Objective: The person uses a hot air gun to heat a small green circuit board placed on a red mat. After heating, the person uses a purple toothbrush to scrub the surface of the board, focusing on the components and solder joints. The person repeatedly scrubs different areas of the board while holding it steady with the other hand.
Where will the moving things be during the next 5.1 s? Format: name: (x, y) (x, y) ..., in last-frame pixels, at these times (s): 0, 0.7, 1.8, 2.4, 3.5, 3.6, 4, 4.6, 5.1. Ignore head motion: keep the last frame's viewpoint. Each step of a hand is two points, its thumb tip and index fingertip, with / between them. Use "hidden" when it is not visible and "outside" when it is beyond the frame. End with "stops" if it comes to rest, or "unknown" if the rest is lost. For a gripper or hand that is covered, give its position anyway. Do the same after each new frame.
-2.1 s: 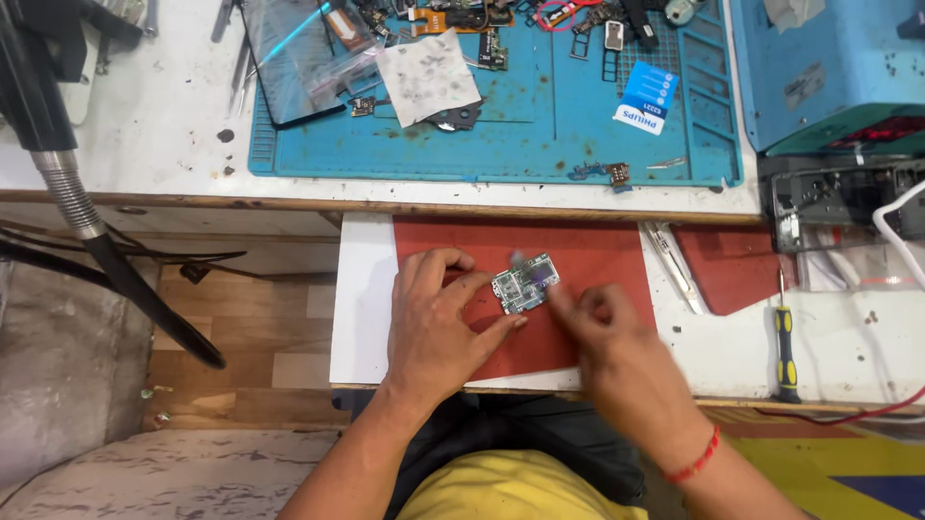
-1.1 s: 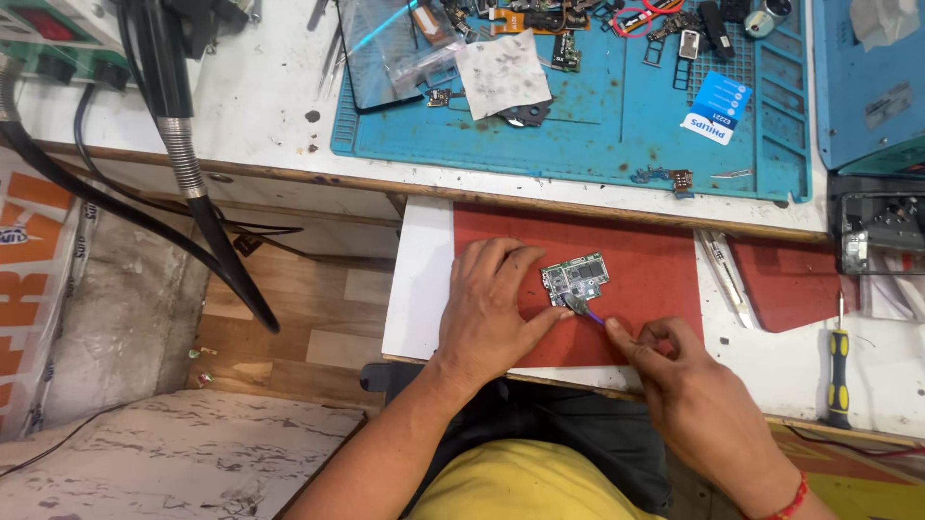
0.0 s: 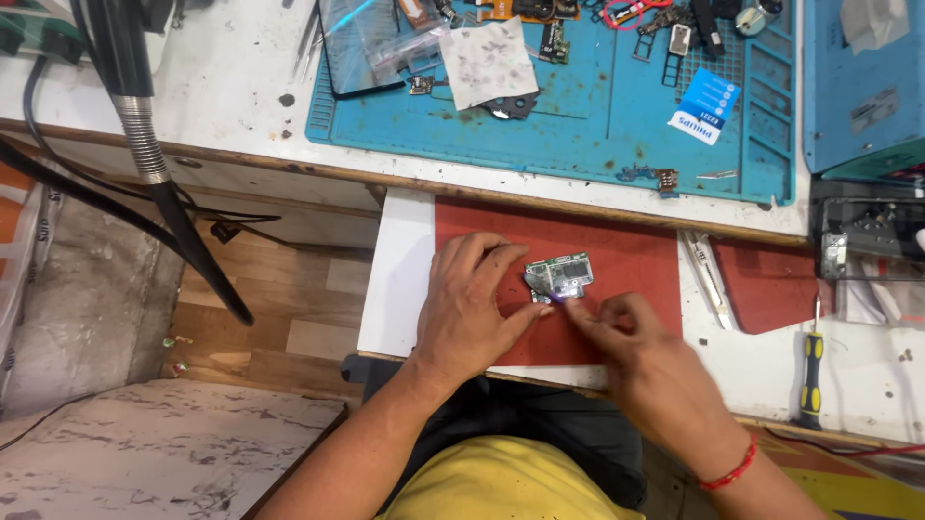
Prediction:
purple toothbrush: (565, 298) (569, 299) (560, 307) (588, 302) (541, 282) (549, 304) (564, 291) (586, 276) (579, 279)
left hand: (544, 312)/(521, 250) (541, 314)/(522, 265) (549, 313)/(528, 262) (550, 318)/(529, 270) (546, 317)/(527, 267) (544, 313)/(527, 263) (546, 313)/(525, 269) stops
right hand: (618, 345)/(576, 294) (615, 368)/(580, 306) (611, 353)/(582, 300) (628, 363)/(603, 297) (601, 341)/(563, 289) (612, 346)/(571, 289) (626, 337)/(592, 281) (625, 343)/(593, 289) (619, 335)/(597, 277)

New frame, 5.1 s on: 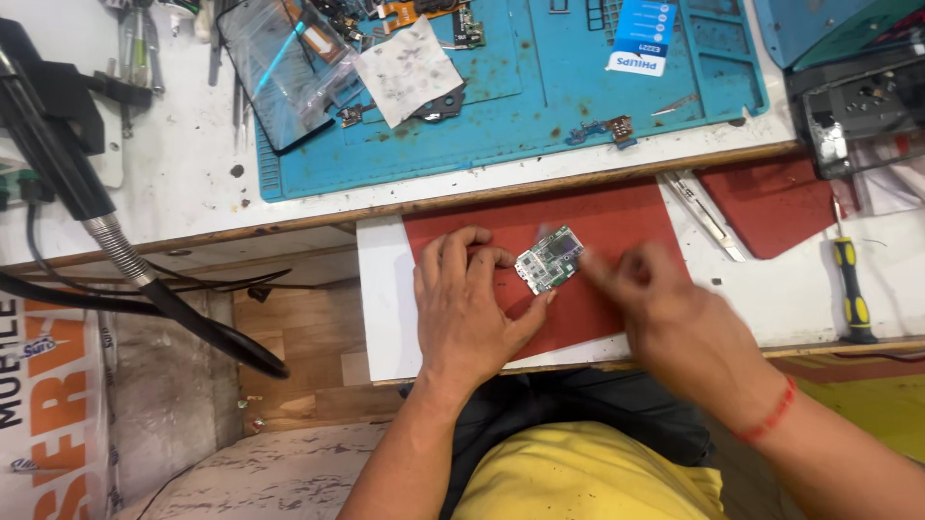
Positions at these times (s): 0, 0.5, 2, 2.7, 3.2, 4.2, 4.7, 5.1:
purple toothbrush: (569, 253) (561, 282) (573, 267) (580, 246) (577, 242) (605, 251) (567, 259) (586, 243)
right hand: (627, 300)/(586, 247) (632, 326)/(581, 264) (641, 310)/(587, 265) (644, 312)/(586, 262) (643, 298)/(591, 257) (654, 306)/(604, 259) (634, 297)/(586, 251) (647, 294)/(599, 249)

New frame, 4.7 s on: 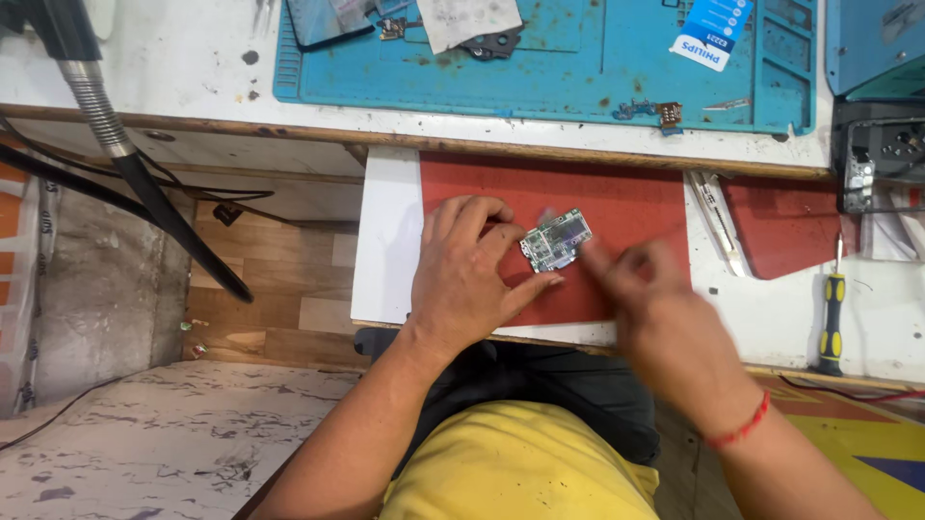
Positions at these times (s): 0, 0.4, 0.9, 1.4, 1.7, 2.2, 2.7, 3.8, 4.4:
purple toothbrush: (572, 241) (594, 229) (576, 241) (557, 265) (553, 253) (565, 246) (574, 260) (558, 272) (573, 231)
left hand: (556, 282)/(520, 238) (556, 280)/(519, 236) (545, 275)/(513, 229) (543, 271)/(513, 225) (539, 273)/(514, 233) (539, 272)/(514, 225) (540, 278)/(513, 222) (539, 277)/(516, 219) (546, 279)/(513, 244)
right hand: (629, 291)/(594, 236) (642, 291)/(606, 237) (633, 287)/(594, 237) (630, 301)/(583, 249) (617, 298)/(574, 247) (626, 296)/(573, 243) (626, 310)/(579, 259) (624, 321)/(581, 262) (622, 292)/(587, 235)

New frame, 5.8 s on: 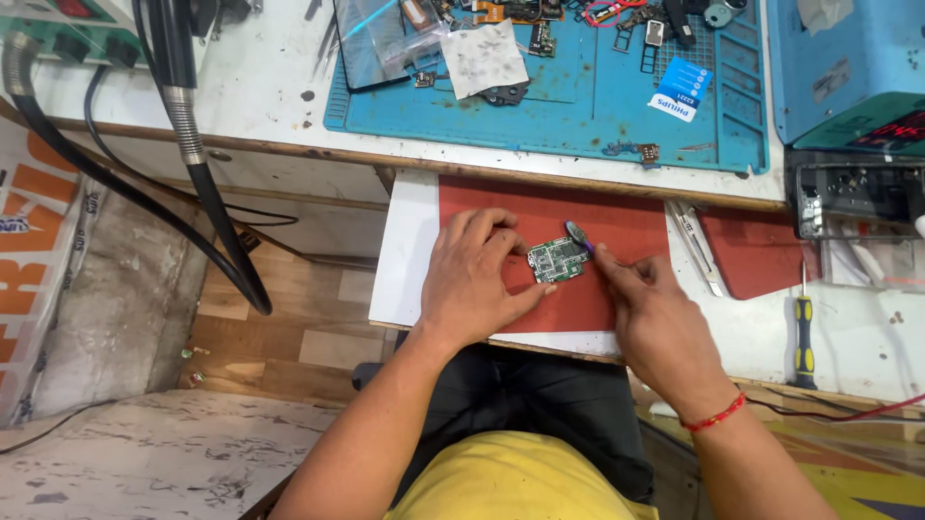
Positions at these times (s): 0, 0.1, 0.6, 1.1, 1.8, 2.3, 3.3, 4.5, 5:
purple toothbrush: (588, 247) (549, 278) (561, 285) (586, 252) (568, 289) (580, 261) (565, 261) (564, 278) (564, 240)
small green circuit board: (558, 260) (559, 257) (560, 246) (561, 235) (553, 238) (567, 236) (570, 240) (554, 229) (551, 223)
left hand: (547, 289)/(520, 254) (545, 287)/(520, 247) (546, 285)/(527, 241) (551, 282)/(530, 243) (546, 287)/(526, 229) (553, 286)/(531, 234) (555, 278)/(529, 239) (550, 276)/(523, 224) (579, 283)/(575, 261)
right hand: (621, 313)/(589, 263) (613, 319)/(575, 265) (617, 324)/(578, 273) (632, 314)/(593, 257) (616, 331)/(578, 271) (622, 312)/(588, 256) (617, 308)/(588, 250) (615, 323)/(574, 268) (586, 294)/(585, 260)

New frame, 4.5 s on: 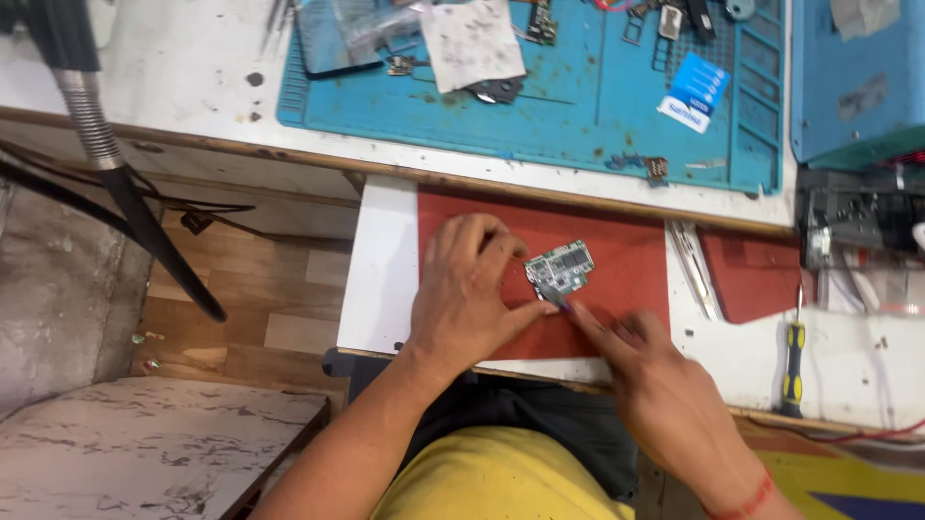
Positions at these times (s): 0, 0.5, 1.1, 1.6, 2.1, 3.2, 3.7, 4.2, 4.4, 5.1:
purple toothbrush: (564, 305) (567, 270) (551, 298) (509, 308) (477, 334) (486, 304) (485, 285) (501, 278) (495, 323) (472, 285)
small green circuit board: (559, 270) (559, 272) (559, 272) (551, 274) (541, 274) (523, 281) (530, 280) (528, 281) (529, 277) (535, 284)
left hand: (549, 307)/(521, 249) (585, 329)/(578, 295) (536, 324)/(551, 302) (476, 341)/(490, 310) (450, 374)/(461, 340) (466, 334)/(475, 309) (469, 323)/(482, 310) (473, 320)/(485, 295) (460, 350)/(482, 316) (453, 340)/(468, 318)
right hand: (617, 357)/(575, 295) (588, 327)/(589, 292) (581, 300)/(557, 273) (562, 307)/(562, 239) (573, 298)/(574, 261) (551, 290)/(551, 254) (559, 286)/(554, 252) (558, 294)/(560, 251) (560, 289)/(562, 248) (565, 300)/(558, 252)

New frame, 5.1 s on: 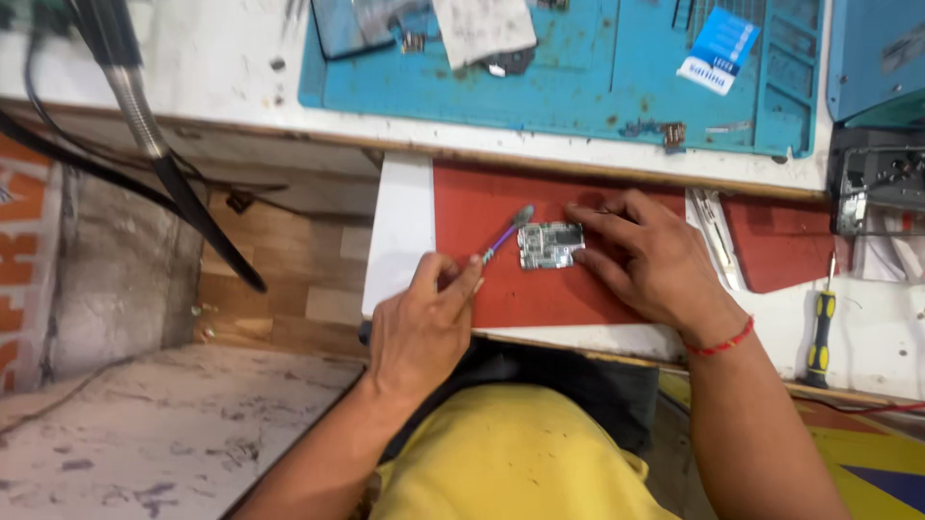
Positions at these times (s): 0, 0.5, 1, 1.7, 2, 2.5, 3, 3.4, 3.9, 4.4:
purple toothbrush: (491, 251) (502, 267) (503, 273) (511, 288) (532, 258) (500, 290) (478, 262) (493, 280) (475, 269) (492, 284)
left hand: (474, 304)/(488, 284) (491, 310)/(504, 294) (481, 300)/(490, 283) (480, 306)/(495, 284) (494, 299)/(514, 273) (468, 302)/(489, 284) (464, 300)/(481, 283) (473, 308)/(492, 293) (464, 306)/(478, 291) (461, 307)/(476, 289)
right hand: (584, 264)/(577, 217) (587, 261)/(567, 229) (585, 254)/(563, 222) (583, 253)/(562, 219) (581, 257)/(569, 218) (580, 259)/(570, 223) (580, 256)/(569, 222) (570, 273)/(561, 228) stops

